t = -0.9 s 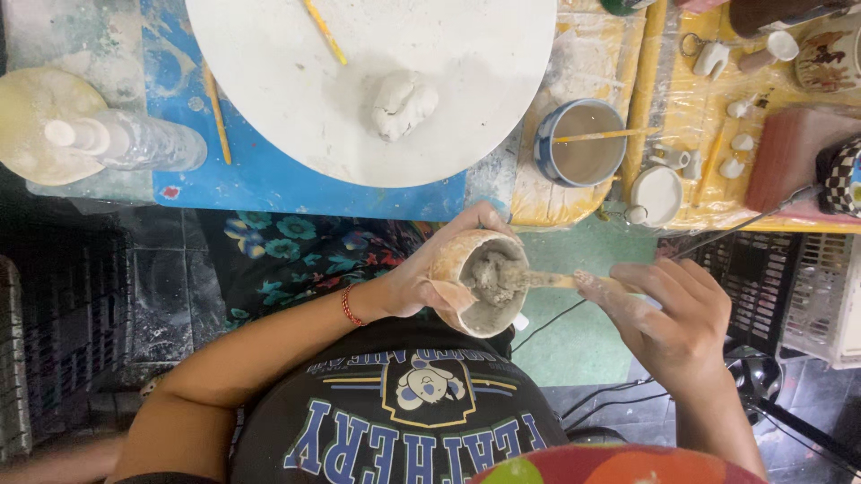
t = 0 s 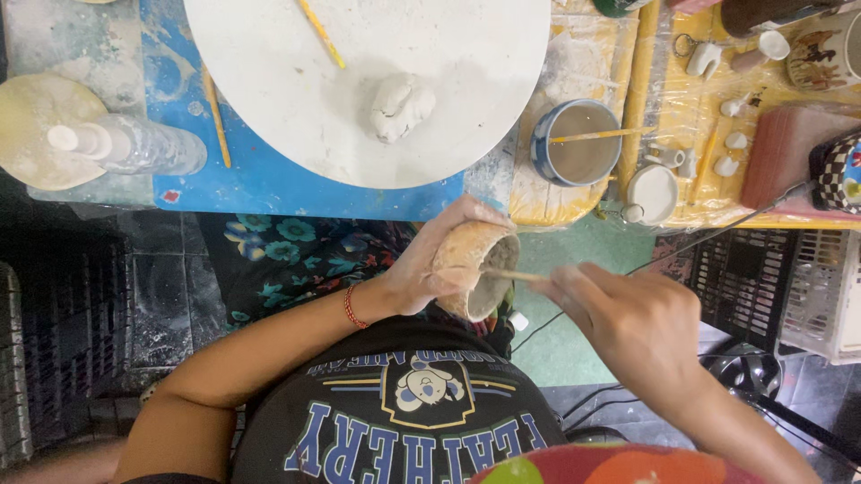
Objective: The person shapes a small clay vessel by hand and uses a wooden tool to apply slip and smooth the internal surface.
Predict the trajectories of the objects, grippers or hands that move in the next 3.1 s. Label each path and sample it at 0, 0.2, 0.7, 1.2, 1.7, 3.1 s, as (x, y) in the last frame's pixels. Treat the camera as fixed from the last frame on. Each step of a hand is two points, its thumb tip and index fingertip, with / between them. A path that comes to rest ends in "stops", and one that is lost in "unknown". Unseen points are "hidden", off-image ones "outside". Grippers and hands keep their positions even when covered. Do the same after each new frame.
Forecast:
small tan clay cup: (475, 270) (475, 263) (467, 255) (463, 242) (472, 269) (479, 283)
wooden modeling tool: (530, 277) (531, 257) (528, 241) (531, 259) (543, 276) (546, 257)
left hand: (467, 284)/(502, 228) (467, 274)/(498, 218) (447, 254)/(489, 204) (446, 252)/(472, 189) (488, 296)/(490, 223) (454, 256)/(509, 239)
right hand: (544, 296)/(564, 290) (536, 266)/(565, 263) (529, 252)/(558, 227) (573, 286)/(557, 270) (554, 293)/(574, 282) (552, 260)/(543, 255)

